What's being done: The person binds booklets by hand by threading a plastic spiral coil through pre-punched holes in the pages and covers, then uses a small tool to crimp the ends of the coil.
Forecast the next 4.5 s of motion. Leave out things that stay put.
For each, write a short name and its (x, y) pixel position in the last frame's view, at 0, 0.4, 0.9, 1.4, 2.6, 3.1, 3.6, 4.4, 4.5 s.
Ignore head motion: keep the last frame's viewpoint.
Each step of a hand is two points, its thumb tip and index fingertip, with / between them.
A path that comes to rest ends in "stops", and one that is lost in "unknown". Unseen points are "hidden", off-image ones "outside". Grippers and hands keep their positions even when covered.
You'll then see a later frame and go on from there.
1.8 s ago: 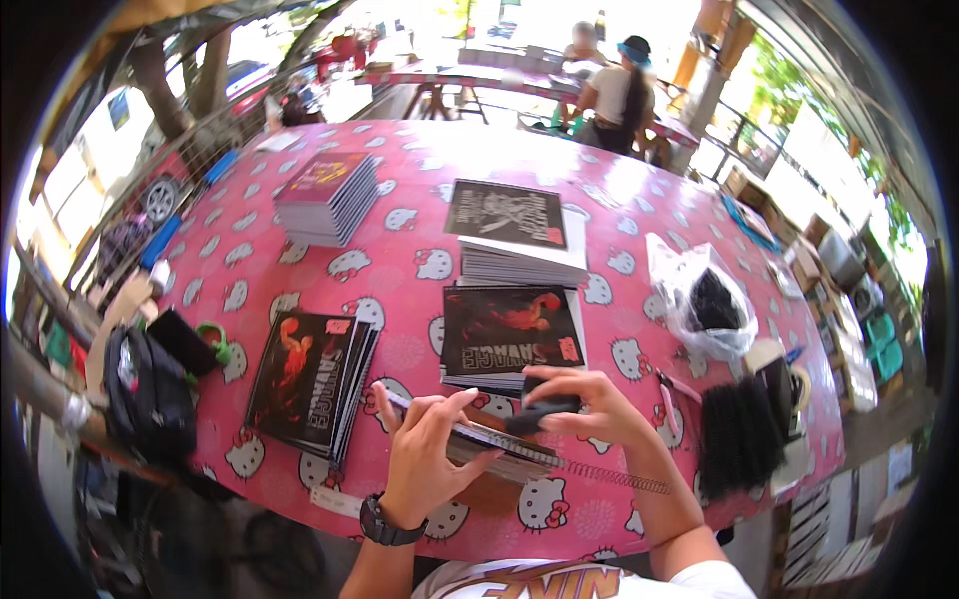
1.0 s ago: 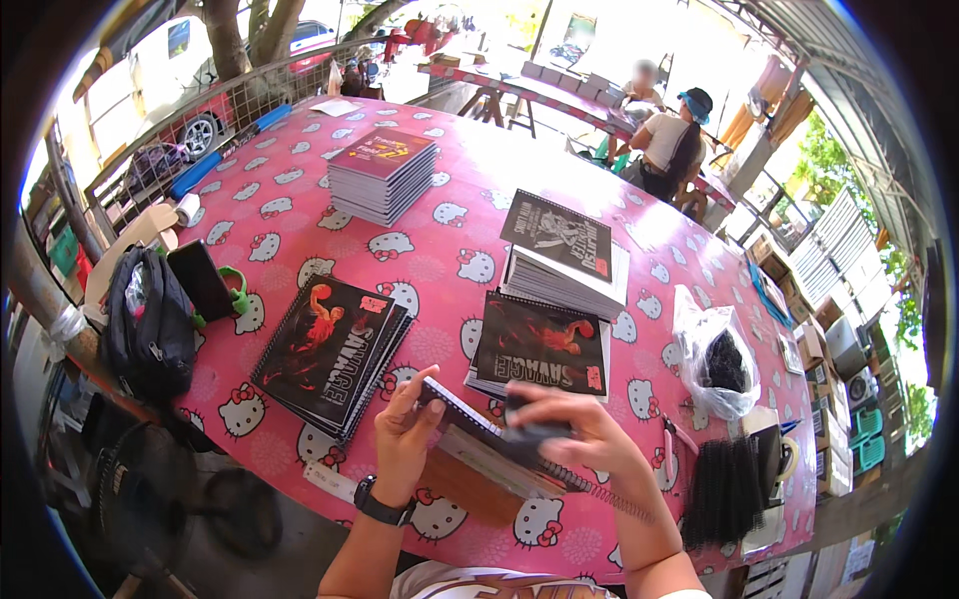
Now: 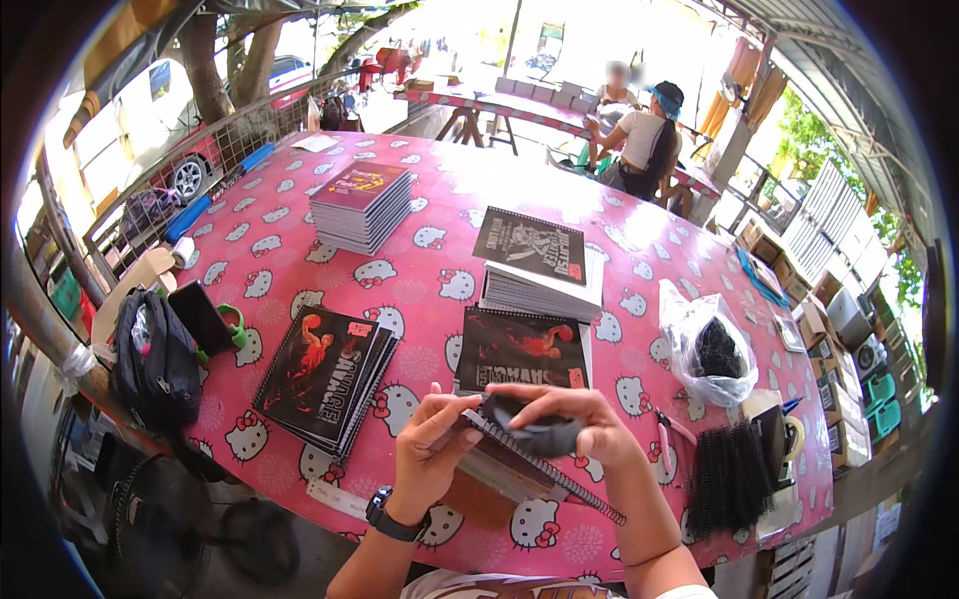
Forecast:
black curved hand tool: (535, 428) (614, 412) (614, 424) stops
black Savage notebook: (517, 457) (547, 470) (574, 473) (368, 423) (324, 365) stops
black Savage notebook: (523, 350) (523, 350) (523, 350) (523, 350) (542, 419) (540, 430) (456, 440) (481, 439) (480, 438)
black plastic spiral coil: (542, 466) (560, 471) (581, 467) (374, 436) (364, 384) stops
left hand: (476, 432)/(476, 396) (508, 442)/(515, 413) (560, 468)/(563, 453) (261, 342)/(278, 345) (468, 421)/(460, 359) (454, 403)/(453, 393) (398, 399)/(409, 379) (558, 482)/(562, 448) (556, 480)/(560, 446)
right hand: (540, 439)/(514, 407) (600, 426)/(620, 404) (561, 475)/(586, 459) (609, 387)/(610, 366) (576, 486)/(594, 458) (569, 491)/(573, 473) (650, 460)/(655, 453) (722, 426)/(724, 420) (742, 425)/(738, 418)

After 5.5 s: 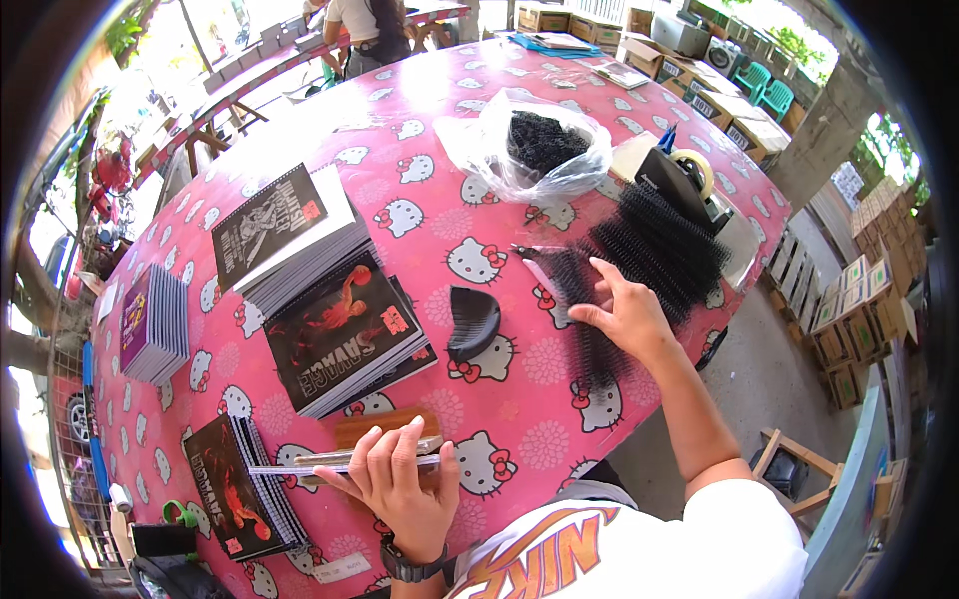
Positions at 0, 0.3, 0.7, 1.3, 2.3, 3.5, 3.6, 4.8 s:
black curved hand tool: (474, 322) (474, 322) (474, 322) (474, 322) (474, 322) (491, 358) (494, 368) (424, 403)
black plastic spiral coil: hidden hidden hidden hidden (470, 436) (494, 441) (501, 442) (452, 458)
bunch of black spiral coils: (584, 314) (576, 309) (601, 291) (566, 303) (601, 332) stops
left hand: (447, 445)/(419, 423) (447, 446)/(420, 425) (448, 445)/(420, 428) (443, 452)/(408, 420) (437, 461)/(428, 454) (452, 456)/(438, 447) (453, 454)/(438, 445) (427, 466)/(342, 416)
right hand: (577, 307)/(600, 260) (566, 346)/(585, 290) (612, 304)/(605, 266) (582, 322)/(554, 288) (489, 428)/(455, 427) (508, 383)/(470, 349) (514, 385)/(470, 360) (447, 440)/(422, 403)

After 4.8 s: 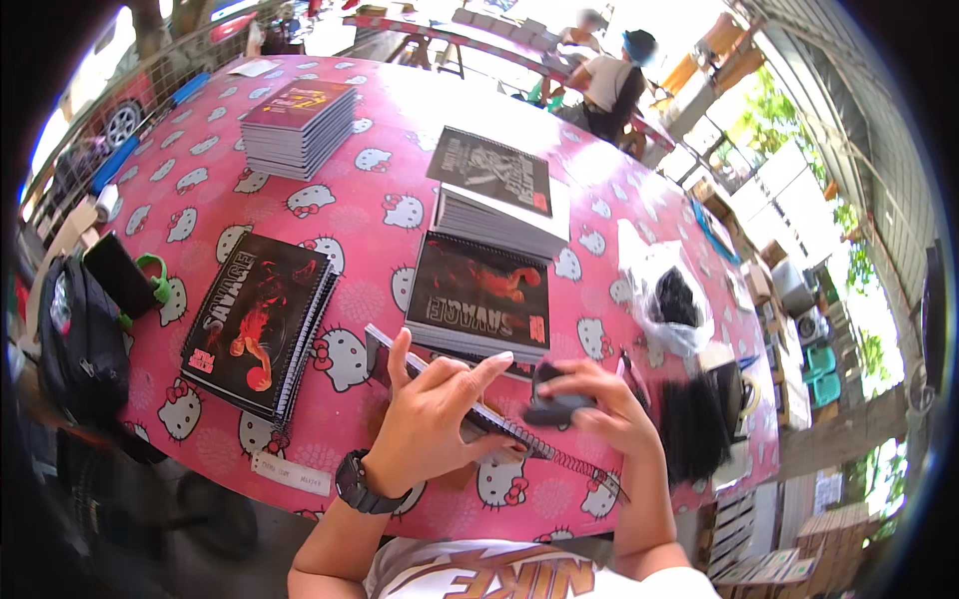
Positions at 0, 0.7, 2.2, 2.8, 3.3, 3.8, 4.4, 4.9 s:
black curved hand tool: (557, 398) (551, 395) (470, 334) (564, 318) (604, 371) stops
black Savage notebook: (457, 395) (459, 388) (468, 391) (471, 402) (585, 459) (601, 488) (310, 289) (256, 311)
black plastic spiral coil: (547, 451) (517, 429) (468, 390) (487, 402) (616, 436) (626, 476) (271, 216) (211, 294)
left hand: (506, 445)/(507, 358) (425, 357)/(404, 307) (400, 338)/(403, 305) (402, 349)/(410, 318) (581, 437)/(592, 417) (593, 460)/(601, 444) (168, 316)/(175, 296) (184, 353)/(169, 355)
right hand: (574, 434)/(545, 398) (564, 408)/(519, 374) (495, 348)/(460, 334) (546, 332)/(567, 312) (580, 448)/(596, 408) (593, 467)/(606, 444) (626, 333)/(621, 317) (536, 319)/(543, 317)

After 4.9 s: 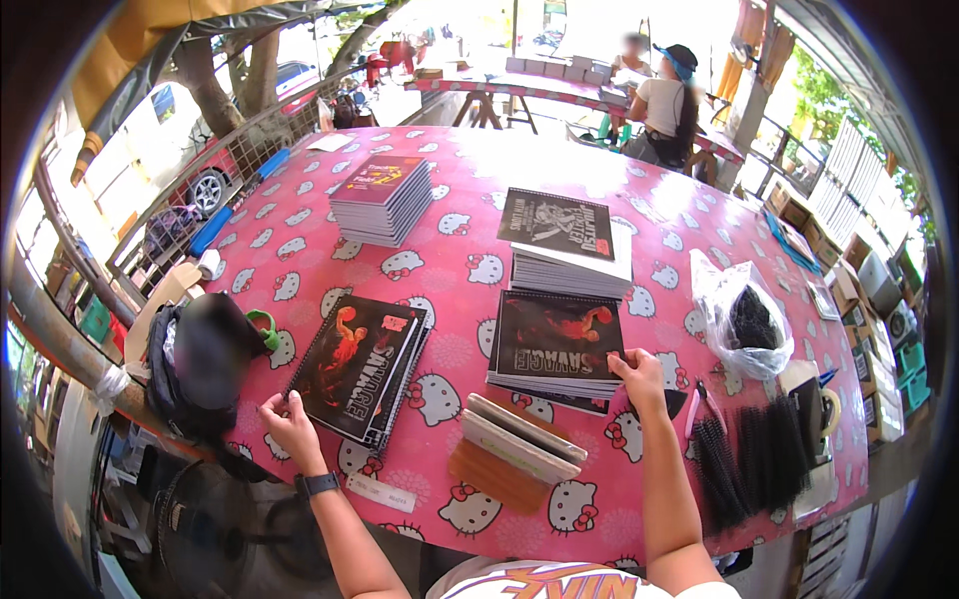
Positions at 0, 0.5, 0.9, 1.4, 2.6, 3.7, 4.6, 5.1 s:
black Savage notebook: (559, 338) (617, 343) (538, 426) (522, 414) (528, 427) (521, 423) (512, 431) (507, 432)
black plastic spiral coil: hidden hidden hidden hidden (652, 449) (646, 462) (616, 491) (616, 511)
left hand: (287, 394)/(273, 395) (401, 407)/(372, 356) (464, 412)/(461, 377) (449, 395)/(444, 369) (591, 485)/(583, 432) (587, 467)/(591, 431) (554, 473)/(572, 464) (571, 480)/(578, 467)
right hand: (607, 359)/(616, 357) (663, 407)/(679, 401) (590, 476)/(612, 459) (588, 477)/(602, 466) (662, 461)/(660, 443) (608, 476)/(609, 469) (595, 489)/(590, 475) (624, 443)/(639, 406)

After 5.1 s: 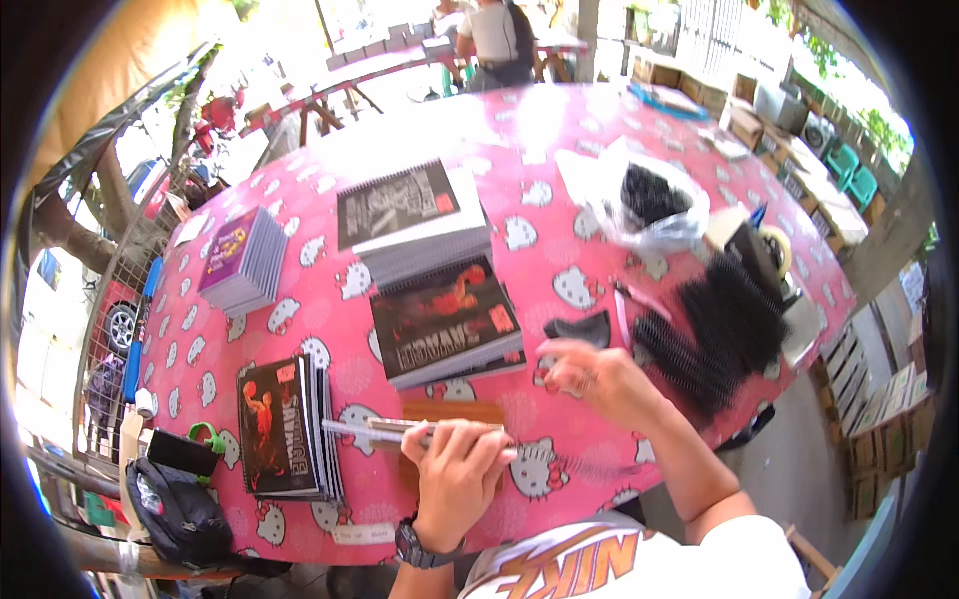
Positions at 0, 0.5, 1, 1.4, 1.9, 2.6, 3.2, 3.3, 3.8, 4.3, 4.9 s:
black curved hand tool: (580, 329) (578, 343) (541, 404) (505, 408) (497, 393) (457, 400) (439, 420) (440, 390) (418, 392) (411, 385) (567, 317)
black Savage notebook: (415, 440) (419, 429) (417, 426) (451, 427) (431, 424) (437, 424) (436, 425) (439, 420) (438, 426) (447, 428) (461, 433)
black plastic spiral coil: (577, 466) (597, 441) (585, 438) (543, 438) (531, 422) (486, 423) (466, 438) (473, 415) (456, 427) (451, 429) (469, 422)
left hand: (515, 453)/(514, 438) (521, 440)/(520, 432) (517, 442)/(495, 432) (485, 440)/(460, 429) (480, 435)/(422, 389) (400, 419)/(376, 403) (399, 416)/(375, 401) (398, 416)/(376, 397) (376, 414)/(366, 393) (369, 412)/(364, 389) (383, 410)/(375, 395)
right hand: (560, 388)/(560, 343) (580, 359)/(586, 322) (583, 413)/(532, 406) (545, 420)/(517, 411) (517, 401)/(504, 378) (497, 402)/(476, 392) (471, 403)/(451, 398) (451, 396)/(449, 381) (435, 390)/(421, 383) (421, 386)/(402, 381) (571, 325)/(576, 297)

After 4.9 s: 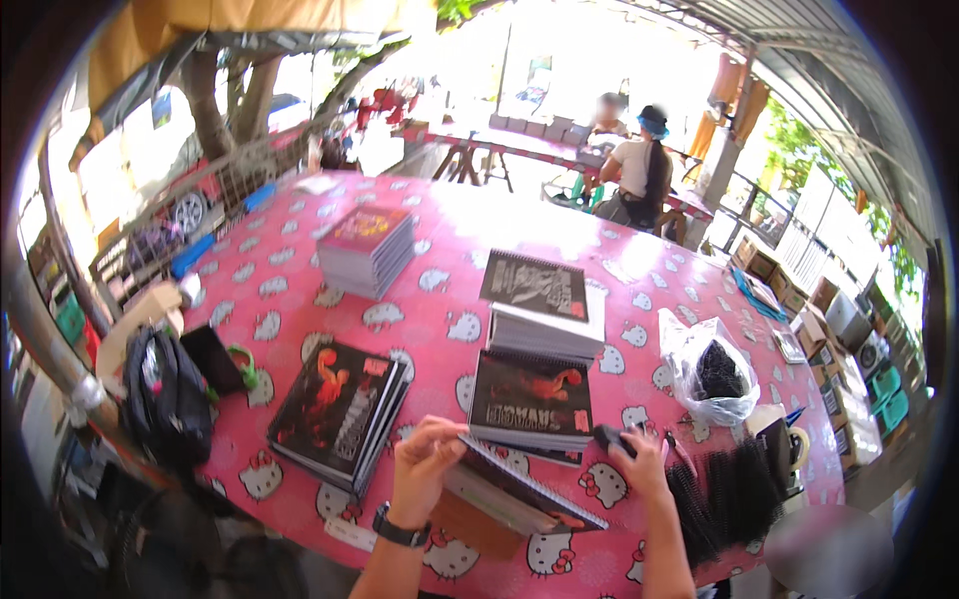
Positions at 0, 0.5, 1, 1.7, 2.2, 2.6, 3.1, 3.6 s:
black Savage notebook: (520, 490) (587, 497) (559, 511) (320, 412) (330, 413) (329, 409) stops
black plastic spiral coil: (532, 484) (599, 489) (577, 500) (364, 428) (372, 434) (366, 432) (367, 422) (362, 422)
left hand: (462, 445)/(463, 430) (587, 500)/(593, 481) (562, 509)/(539, 467) (268, 423)/(266, 411) (246, 421)/(271, 411) (248, 416)/(269, 402) stops
right hand: (612, 449)/(624, 429) (591, 502)/(600, 486) (574, 508)/(585, 489) (395, 346)/(403, 351) (400, 353)/(387, 361) (398, 354)/(387, 368) (397, 356)/(389, 367) (384, 389)/(403, 376)

